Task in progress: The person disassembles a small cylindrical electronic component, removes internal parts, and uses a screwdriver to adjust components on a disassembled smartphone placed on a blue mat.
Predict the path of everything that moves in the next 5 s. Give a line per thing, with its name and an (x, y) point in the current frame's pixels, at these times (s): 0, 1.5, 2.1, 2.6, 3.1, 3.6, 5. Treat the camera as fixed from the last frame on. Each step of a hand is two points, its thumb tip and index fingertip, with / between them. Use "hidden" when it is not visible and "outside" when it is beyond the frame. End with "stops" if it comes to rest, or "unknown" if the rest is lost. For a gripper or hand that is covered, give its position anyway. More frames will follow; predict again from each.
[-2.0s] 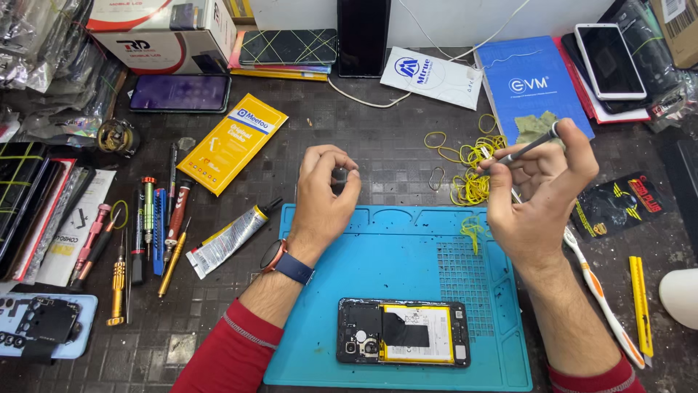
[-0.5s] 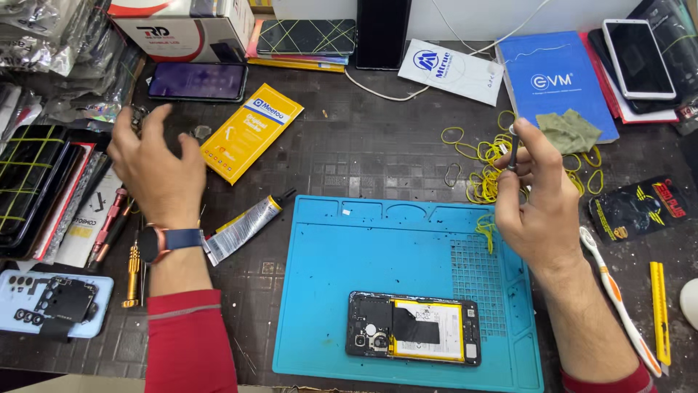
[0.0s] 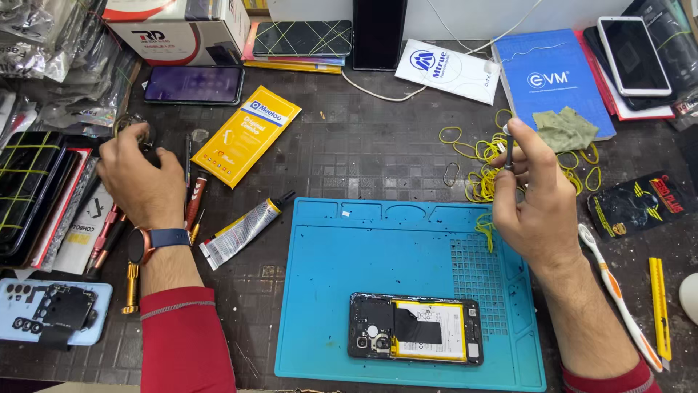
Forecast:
small round speaker magnet covered with screws: (136, 133) (251, 103) (379, 182) (386, 192) (395, 198) (401, 201) (408, 205)
silver-grey precision screwdriver: (509, 151) (491, 159) hidden hidden (487, 200) stops
left hand: (161, 154)/(144, 131) (220, 107)/(227, 101) (355, 171)/(378, 173) (365, 186)/(384, 181) (375, 189)/(391, 186) (382, 194)/(396, 190) (395, 218)/(403, 212)
right hand: (506, 169)/(516, 121) (493, 182)/(495, 126) (468, 197)/(441, 166) (452, 198)/(447, 176) (421, 224)/(420, 188) (414, 223)/(416, 198) (425, 209)/(429, 199)

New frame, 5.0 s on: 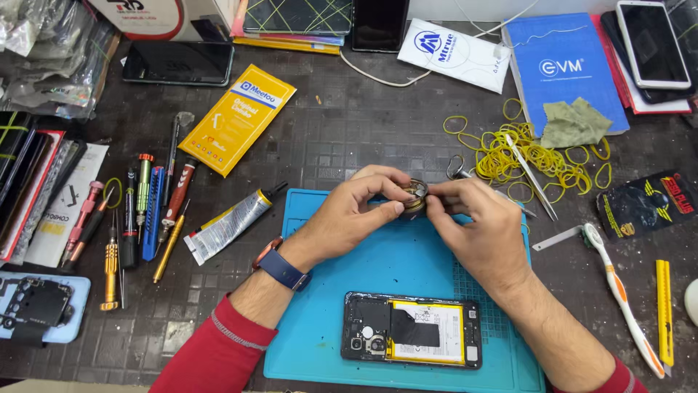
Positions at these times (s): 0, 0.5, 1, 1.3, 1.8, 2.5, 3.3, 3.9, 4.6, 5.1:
small round speaker magnet covered with screws: (412, 198) (414, 201) (398, 181) (392, 182) (403, 192) (405, 192) (410, 194) stops
left hand: (397, 209)/(406, 203) (401, 213)/(406, 209) (378, 178)/(390, 169) (373, 173)/(384, 169) (383, 184)/(393, 183) (386, 178)/(398, 177) (393, 181)/(403, 185) stops
right hand: (430, 200)/(435, 190) (433, 202)/(441, 199) (425, 218)/(429, 210) (419, 236)/(413, 231) (445, 200)/(440, 191) (449, 196)/(446, 184) (426, 212)/(428, 192) (430, 209)/(433, 197) (432, 204)/(440, 197) (438, 203)/(445, 193)

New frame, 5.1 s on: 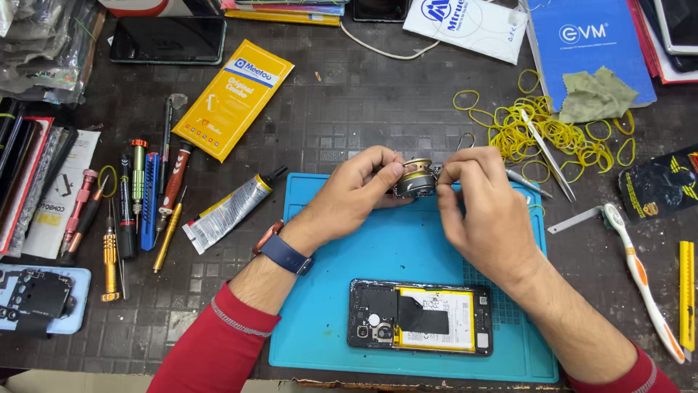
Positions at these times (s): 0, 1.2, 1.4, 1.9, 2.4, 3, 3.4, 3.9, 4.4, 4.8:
small round speaker magnet covered with screws: (416, 179) (401, 163) (403, 164) (406, 174) (405, 174) (407, 177) (408, 187) (414, 192) (412, 199) (414, 203)
left hand: (397, 167)/(408, 173) (376, 150)/(394, 156) (378, 153)/(396, 157) (383, 162)/(399, 165) (383, 162)/(400, 167) (386, 163)/(402, 170) (392, 173)/(409, 179) (394, 185)/(399, 193) (393, 195)/(387, 205) (396, 204)/(396, 205)
right hand: (443, 188)/(450, 177) (424, 236)/(419, 228) (426, 239)/(420, 232) (425, 242)/(427, 229) (429, 244)/(427, 235) (445, 209)/(438, 195) (445, 207)/(437, 193) (449, 204)/(442, 191) (455, 194)/(452, 182) (441, 207)/(441, 188)

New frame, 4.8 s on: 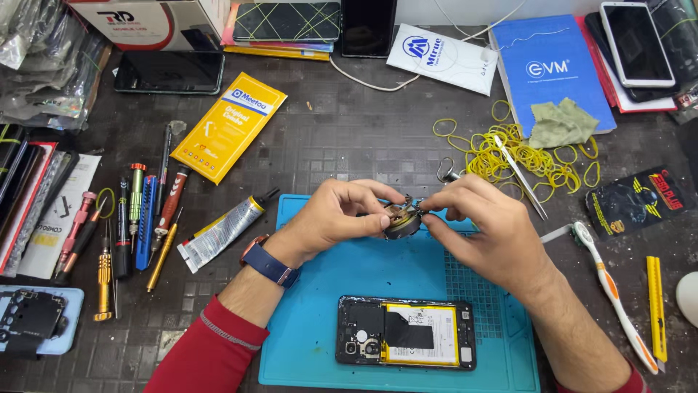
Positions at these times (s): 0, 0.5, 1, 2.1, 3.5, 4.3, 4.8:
small round speaker magnet covered with screws: (402, 219) (404, 229) (402, 236) (390, 201) (407, 214) (403, 213) (402, 207)
left hand: (385, 221)/(386, 222) (390, 239)/(389, 234) (387, 249)/(388, 243) (375, 185)/(375, 199) (385, 206)/(402, 214) (386, 211)/(409, 213) (385, 204)/(411, 211)
right hand: (428, 223)/(427, 204) (424, 222)/(424, 212) (423, 237)/(422, 221) (404, 273)/(412, 259) (420, 236)/(412, 225) (424, 232)/(428, 222) (434, 226)/(434, 213)

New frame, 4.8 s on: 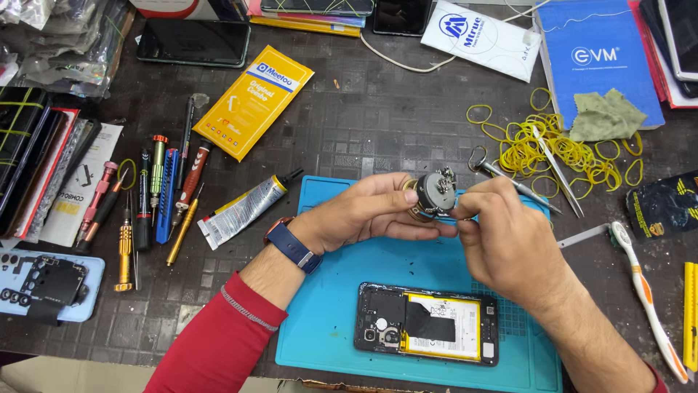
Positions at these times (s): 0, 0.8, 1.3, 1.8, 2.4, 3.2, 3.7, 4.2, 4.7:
small round speaker magnet covered with screws: (431, 194) (417, 166) (427, 180) (427, 185) (429, 192) stops
left hand: (414, 191)/(439, 199) (404, 173)/(419, 181) (411, 179)/(414, 193) (413, 187)/(416, 202) (418, 197)/(405, 210) (417, 199)/(403, 210) (417, 204)/(415, 212) stops
right hand: (463, 217)/(466, 203) (435, 266)/(426, 255) (442, 213)/(460, 202) (450, 210)/(459, 199) (452, 216)/(461, 210) (448, 220)/(458, 213) (455, 220)/(459, 216) (450, 219)/(449, 204) (443, 222)/(449, 210)

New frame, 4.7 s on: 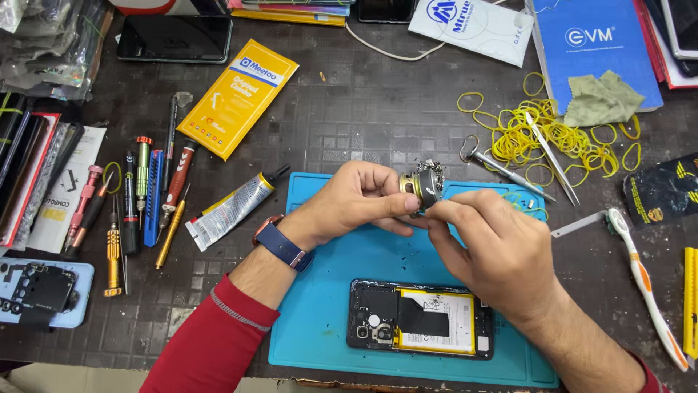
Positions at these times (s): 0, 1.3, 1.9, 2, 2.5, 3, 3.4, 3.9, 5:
small round speaker magnet covered with screws: (422, 188) (412, 163) stops
left hand: (411, 200)/(401, 210) (404, 175)/(395, 188) (403, 175)/(397, 186) (403, 175)/(398, 186) (405, 177)/(398, 189) (406, 178)/(397, 189) (407, 180)/(401, 189) (409, 180)/(401, 190) (405, 180)/(395, 189)
right hand: (434, 218)/(439, 206) (439, 250)/(431, 241) (439, 252)/(433, 237) (442, 255)/(436, 241) (433, 275)/(437, 265) (444, 268)/(437, 252) (441, 265)/(432, 249) (448, 270)/(441, 261) (460, 277)/(445, 268)

